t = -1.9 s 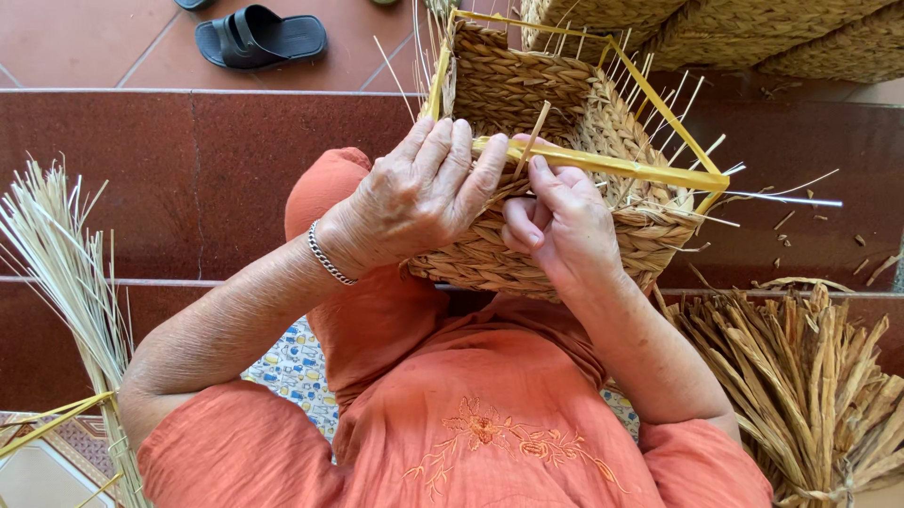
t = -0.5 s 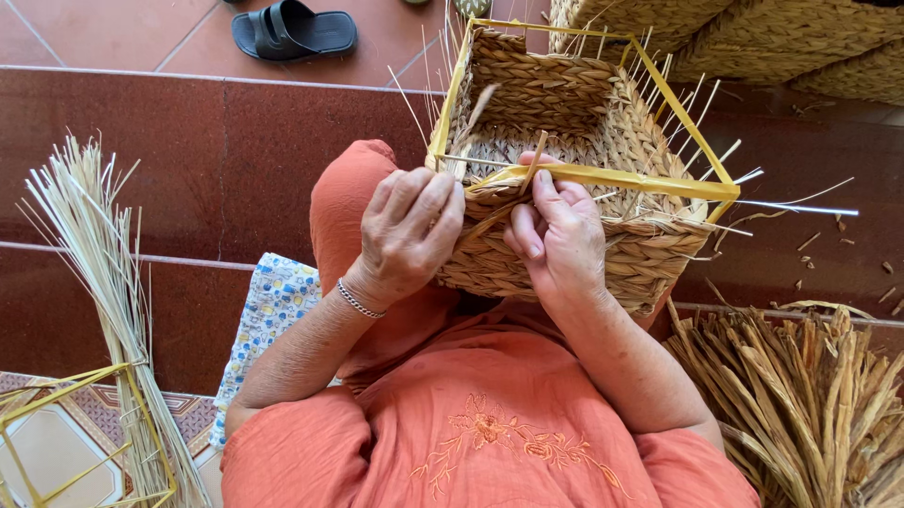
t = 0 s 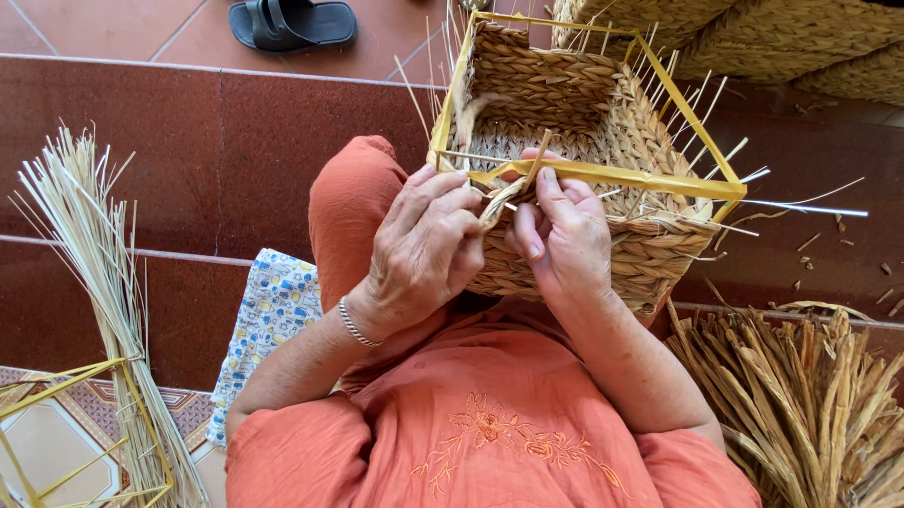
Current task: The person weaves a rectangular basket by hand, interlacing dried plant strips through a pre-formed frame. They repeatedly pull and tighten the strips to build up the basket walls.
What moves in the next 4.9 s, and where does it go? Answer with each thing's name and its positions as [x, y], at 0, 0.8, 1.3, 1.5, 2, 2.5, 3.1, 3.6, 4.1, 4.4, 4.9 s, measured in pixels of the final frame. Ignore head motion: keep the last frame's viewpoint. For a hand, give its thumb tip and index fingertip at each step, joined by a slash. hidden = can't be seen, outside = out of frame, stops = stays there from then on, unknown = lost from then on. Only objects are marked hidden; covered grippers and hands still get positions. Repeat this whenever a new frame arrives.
woven basket with yellow frame: [576, 167] [583, 141] [573, 161] [574, 158] [573, 157] [563, 156] [566, 155] [570, 162] [575, 152] [558, 131] [524, 122]
left hand: [476, 236]/[474, 230] [378, 291]/[364, 281] [472, 187]/[464, 167] [454, 174]/[455, 154] [454, 154]/[451, 149] [448, 138]/[447, 121] [455, 201]/[437, 203] [458, 191]/[439, 183] [447, 153]/[444, 147] [441, 174]/[432, 152] [424, 198]/[416, 182]
right hand: [549, 171]/[526, 158] [563, 151]/[538, 139] [575, 169]/[553, 154] [572, 171]/[551, 154] [571, 168]/[550, 154] [549, 164]/[533, 153] [572, 168]/[548, 151] [596, 233]/[585, 199] [545, 185]/[544, 164] [521, 162]/[526, 130] [537, 141]/[538, 122]

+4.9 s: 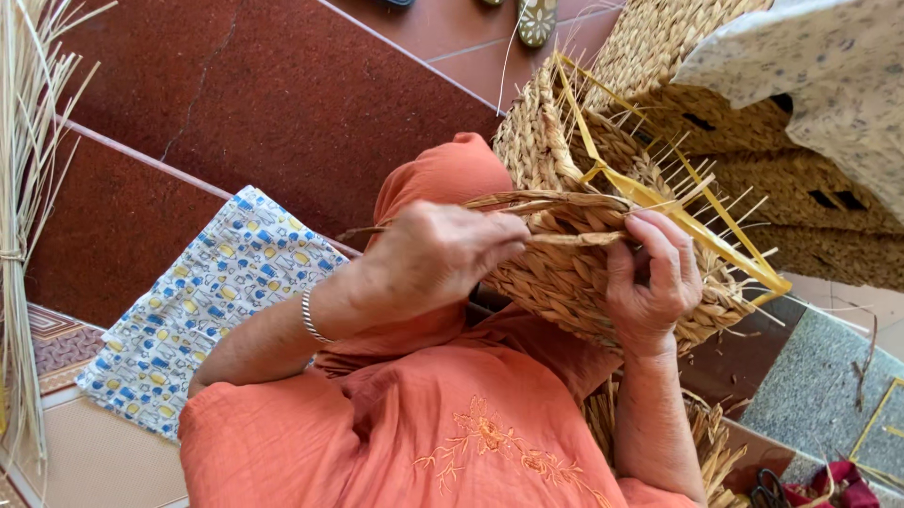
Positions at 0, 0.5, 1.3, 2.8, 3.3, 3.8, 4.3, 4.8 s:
woven basket with yellow frame: [614, 212] [650, 239] [653, 248] [644, 290] [645, 291] [649, 299] [644, 291] [628, 290]
left hand: [520, 247]/[517, 229] [577, 223]/[601, 200] [549, 217]/[557, 181] [554, 257]/[547, 240] [541, 264]/[549, 244] [558, 277]/[564, 268] [552, 229]/[562, 222] [549, 235]/[547, 222]
right hand: [616, 231]/[632, 221] [637, 247]/[642, 240] [604, 242]/[609, 232] [648, 291]/[664, 278] [638, 293]/[674, 280] [621, 285]/[641, 275] [631, 261]/[636, 261] [628, 257]/[632, 261]

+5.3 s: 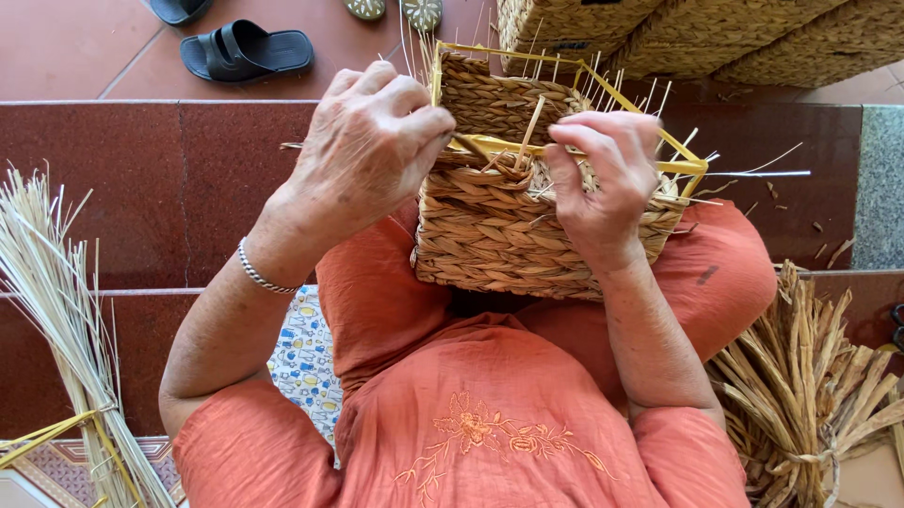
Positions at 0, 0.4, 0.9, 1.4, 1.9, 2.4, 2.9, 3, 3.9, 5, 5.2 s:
left hand: [450, 133]/[446, 126] [498, 290]/[502, 278] [424, 154]/[422, 124] [463, 234]/[459, 217] [408, 201]/[390, 194] [493, 181]/[480, 155] [488, 188]/[481, 159] [464, 198]/[468, 158] [453, 212]/[408, 216] [491, 194]/[497, 174] [484, 247]/[501, 222]
right hand: [545, 143]/[556, 138] [553, 161]/[566, 146] [512, 188]/[553, 100] [521, 190]/[557, 120] [520, 201]/[509, 179] [533, 193]/[535, 183] [524, 198]/[524, 185] [534, 185]/[538, 174] [519, 179]/[511, 155] [527, 172]/[536, 150] [509, 173]/[513, 152]

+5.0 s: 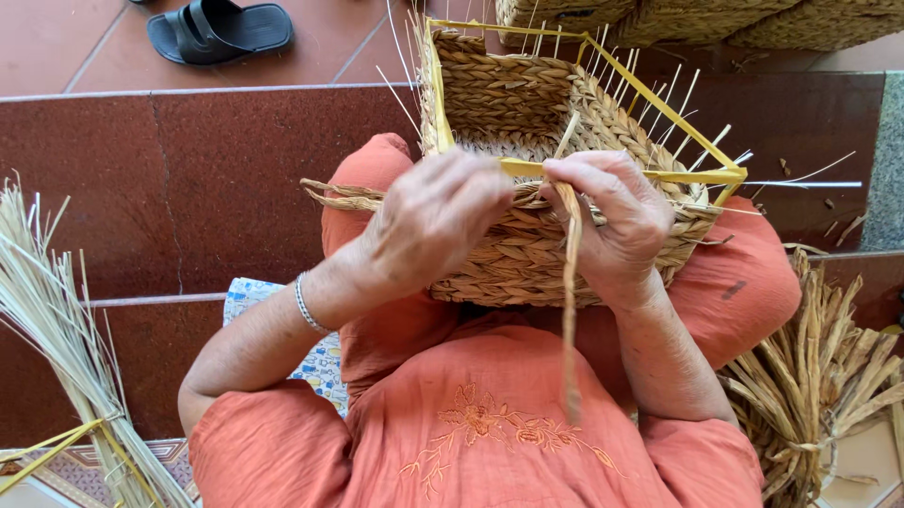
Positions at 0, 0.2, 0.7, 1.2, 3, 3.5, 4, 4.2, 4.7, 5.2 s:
woven basket with yellow frame: [558, 169] [563, 169] [550, 193] [494, 193] [556, 219] [556, 219] [556, 219] [577, 182] [579, 155] [575, 150]
bundle of dried brown strips: [805, 378] [805, 378] [805, 378] [800, 423] [750, 414] [743, 398] [820, 370] stops
long dried plant strip: hidden hidden hidden hidden hidden hidden hidden [480, 182] [490, 169] [371, 170]
left hand: [502, 209]/[508, 190] [495, 266]/[514, 243] [418, 199]/[403, 198] [304, 220]/[314, 203] unknown
right hand: [541, 183]/[552, 162] [521, 185]/[527, 166] [679, 240]/[694, 227] [733, 348]/[743, 337] [621, 375]/[715, 397] [654, 370]/[700, 363] [727, 430]/[756, 413] [737, 317]/[744, 311] [533, 174]/[541, 168] [540, 162]/[551, 161]

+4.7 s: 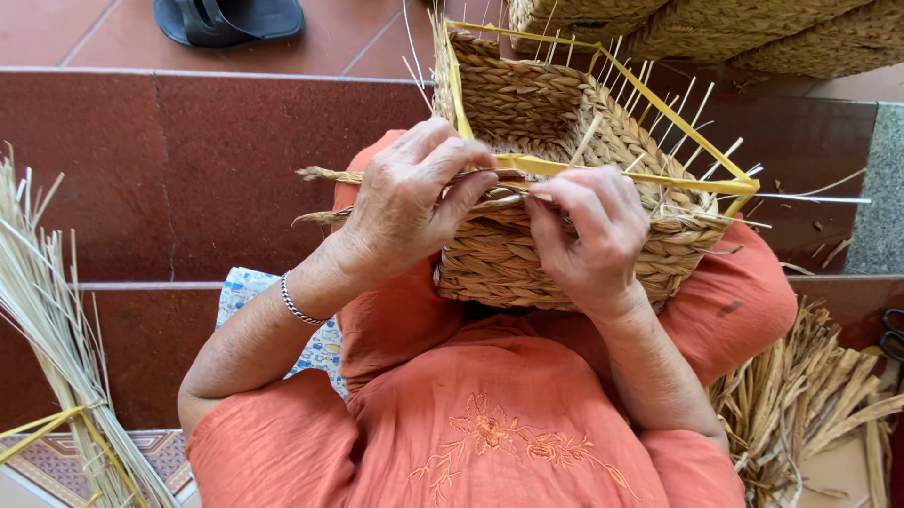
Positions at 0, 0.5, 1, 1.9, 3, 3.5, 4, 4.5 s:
woven basket with yellow frame: [576, 172] [572, 167] [570, 166] [575, 158] [578, 154] [575, 150] [572, 154] [568, 149]
long dried plant strip: [487, 181] [366, 173] [403, 165] [372, 155] [416, 189] [412, 179] [392, 198] [424, 191]
left hand: [488, 181]/[481, 166] [501, 208]/[515, 185] [423, 237]/[423, 211] [482, 225]/[502, 189] [482, 156]/[498, 156] [341, 72]/[344, 83] [295, 153]/[300, 155] [395, 195]/[381, 187]
right hand: [530, 188]/[539, 183] [538, 177]/[549, 178] [525, 185]/[498, 165] [514, 218]/[514, 209] [485, 226]/[502, 213] [514, 182]/[534, 158] [502, 168]/[498, 115] [491, 156]/[488, 122]

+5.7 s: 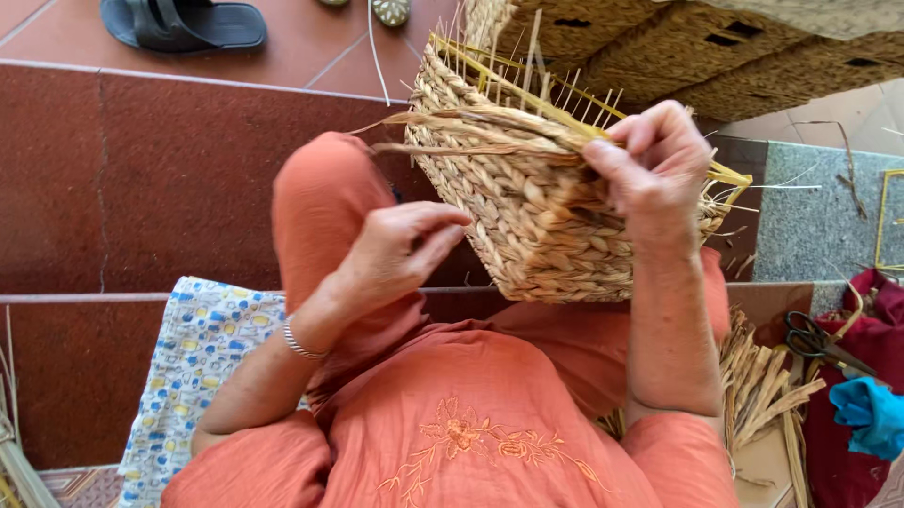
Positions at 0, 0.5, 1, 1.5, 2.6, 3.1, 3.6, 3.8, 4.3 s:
woven basket with yellow frame: [562, 176] [556, 198] [506, 195] [505, 202] [501, 189] [507, 186] [507, 188] [500, 182] [513, 187]
long dried plant strip: [480, 134] [568, 184] [486, 174] [458, 205] [520, 252] [499, 243] [481, 206] [504, 214] [447, 248]
left hand: [456, 234]/[460, 211] [413, 58]/[416, 86] [394, 135]/[353, 118] [311, 175]/[284, 103] [554, 170]/[580, 198] [573, 321]/[595, 293] [224, 37]/[331, 49] [504, 226]/[507, 227] [527, 244]/[524, 235]
right hand: [597, 148]/[636, 153] [696, 206]/[746, 215] [644, 214]/[654, 205] [611, 243]/[619, 233] [599, 224]/[606, 220] [590, 225]/[600, 224] [595, 228]/[602, 233] [594, 220]/[632, 214] [599, 237]/[602, 224]

